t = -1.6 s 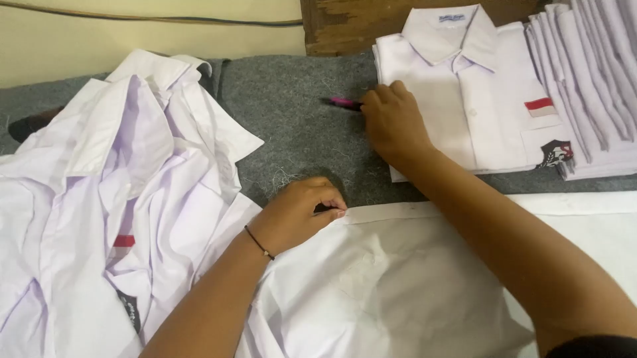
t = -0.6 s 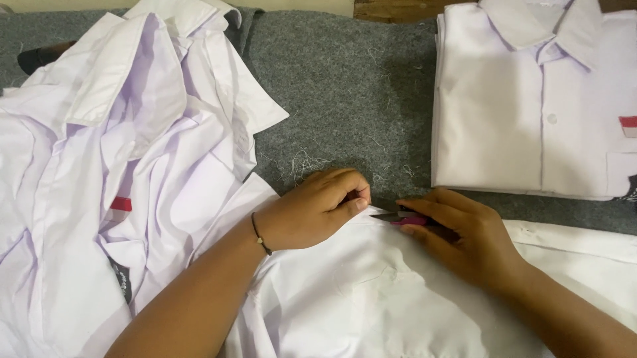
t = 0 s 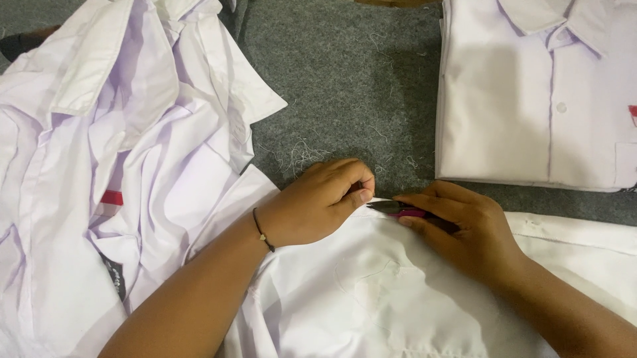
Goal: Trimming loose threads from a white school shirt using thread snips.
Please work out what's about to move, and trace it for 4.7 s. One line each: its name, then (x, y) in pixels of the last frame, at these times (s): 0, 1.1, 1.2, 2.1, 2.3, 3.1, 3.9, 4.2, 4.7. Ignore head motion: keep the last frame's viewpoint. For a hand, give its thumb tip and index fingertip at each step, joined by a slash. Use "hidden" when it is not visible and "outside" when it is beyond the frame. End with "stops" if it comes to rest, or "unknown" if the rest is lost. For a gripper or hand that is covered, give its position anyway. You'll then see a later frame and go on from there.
pink and black thread snips: (408, 211) (441, 198) (440, 198) (412, 235) stops
left hand: (367, 189)/(368, 193) (370, 214)/(375, 204) (371, 213)/(374, 206) (375, 207)/(373, 217) (376, 210)/(370, 218) (375, 211)/(371, 219) stops
right hand: (402, 216)/(397, 200) (432, 204)/(428, 182) (434, 203)/(428, 183) (427, 244)/(418, 254) (426, 244)/(415, 253) (425, 238)/(413, 250) (424, 238)/(417, 251) (426, 235)/(419, 251) (422, 232)/(415, 260)

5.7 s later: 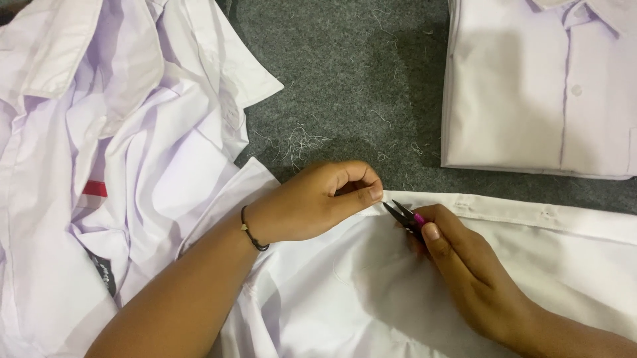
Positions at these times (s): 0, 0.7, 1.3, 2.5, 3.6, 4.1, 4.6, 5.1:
pink and black thread snips: (414, 224) (409, 232) (410, 242) (410, 258) (431, 219) (422, 223) (416, 224) (437, 214)
white school shirt: (425, 277) (424, 276) (417, 299) (373, 282) (419, 282) stops
left hand: (381, 192)/(379, 205) (381, 193)/(382, 207) (382, 192)/(385, 207) (385, 218)/(386, 219) (386, 219)/(380, 198) (387, 230)/(393, 209) (373, 229)/(368, 225) (379, 217)/(379, 205)
right hand: (431, 223)/(421, 254) (420, 240)/(402, 238) (426, 243)/(383, 239) (415, 244)/(396, 273) (392, 223)/(394, 211) (400, 219)/(405, 223) (399, 222)/(403, 220) (437, 224)/(409, 200)

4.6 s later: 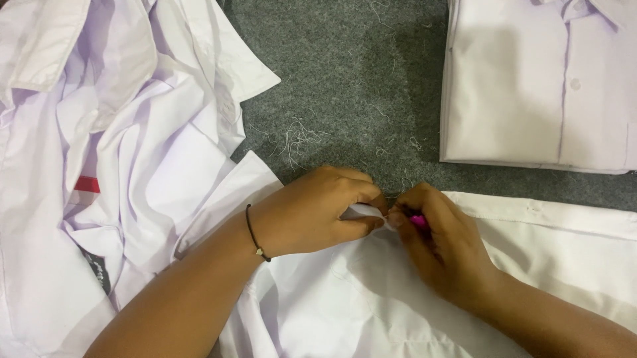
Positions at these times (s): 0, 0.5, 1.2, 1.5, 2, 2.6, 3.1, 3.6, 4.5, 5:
pink and black thread snips: (416, 219) (437, 209) (414, 209) (416, 209) (409, 208) (409, 209) (432, 199) (434, 204) (429, 218) (424, 219)
left hand: (373, 225)/(367, 221) (379, 212)/(379, 200) (377, 211)/(372, 206) (377, 209)/(374, 207) (377, 210)/(372, 205) (378, 212)/(370, 208) (377, 210)/(374, 202) (379, 200)/(389, 196) (383, 208)/(391, 201) (383, 209)/(391, 199)
right hand: (399, 217)/(403, 216) (438, 219)/(409, 194) (415, 217)/(407, 195) (417, 219)/(412, 195) (409, 216)/(404, 200) (404, 216)/(409, 201) (427, 204)/(422, 181) (433, 217)/(418, 186) (427, 222)/(421, 216) (415, 225)/(419, 226)

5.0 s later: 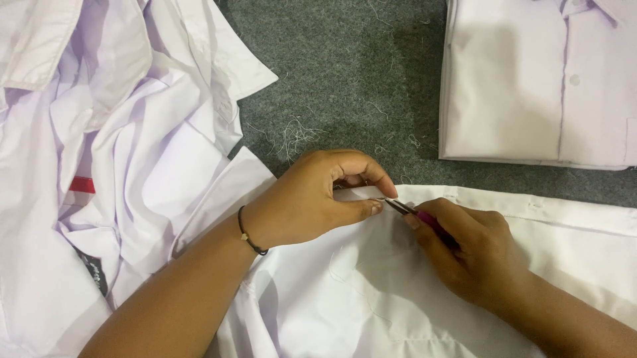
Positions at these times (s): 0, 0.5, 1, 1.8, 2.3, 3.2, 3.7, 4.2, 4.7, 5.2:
right hand: (415, 223)/(419, 225) (415, 222)/(419, 226) (414, 220)/(416, 221) (415, 220)/(409, 211) (411, 220)/(410, 218) (412, 223)/(408, 215) (414, 224)/(410, 218) (416, 225)/(411, 222) (415, 224)/(411, 226) (412, 219)/(418, 242)

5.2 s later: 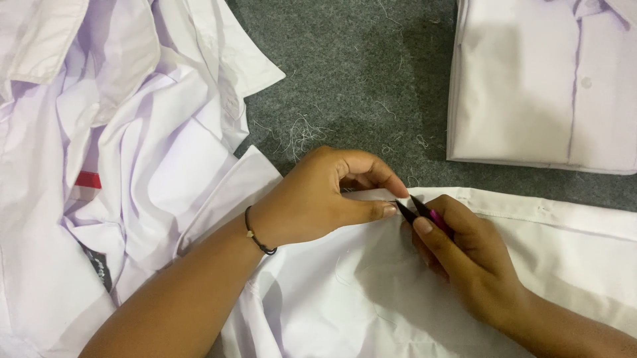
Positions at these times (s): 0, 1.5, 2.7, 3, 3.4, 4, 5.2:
pink and black thread snips: (430, 219) (452, 225) (456, 197) (435, 205) (428, 208) stops
left hand: (394, 212)/(404, 196) (389, 205)/(391, 191) (381, 208)/(385, 183) (376, 205)/(383, 195) (381, 205)/(387, 199) stops
right hand: (421, 220)/(426, 243) (461, 195)/(418, 236) (478, 187)/(434, 196) (424, 218)/(425, 189) (416, 224)/(423, 194) (409, 225)/(417, 194) (412, 227)/(423, 192)

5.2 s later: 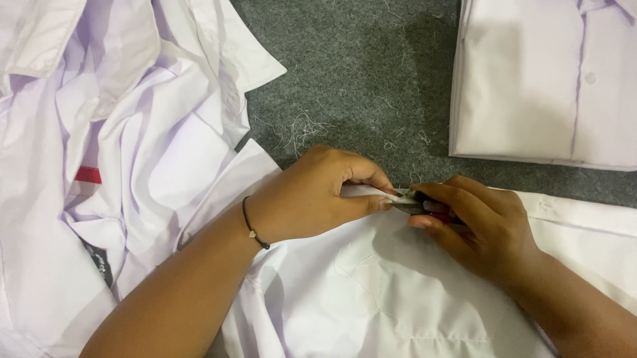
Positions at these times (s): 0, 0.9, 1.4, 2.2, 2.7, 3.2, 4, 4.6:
pink and black thread snips: (428, 207) (430, 213) (430, 214) (429, 215) (430, 215) (429, 215) (442, 228) (454, 215)
white school shirt: (426, 274) (426, 273) (425, 273) (425, 275) (425, 275) (424, 275) (413, 281) (426, 274)
left hand: (384, 202)/(390, 200) (386, 204)/(387, 199) (385, 204)/(387, 198) (383, 205)/(385, 199) (384, 205)/(385, 200) (387, 205)/(388, 204) (392, 212)/(393, 203) (396, 207)/(394, 202)
right hand: (414, 224)/(424, 189) (442, 214)/(435, 221) (443, 213)/(436, 226) (442, 213)/(435, 228) (442, 211)/(434, 228) (443, 216)/(431, 217) (448, 203)/(425, 242) (472, 231)/(445, 208)

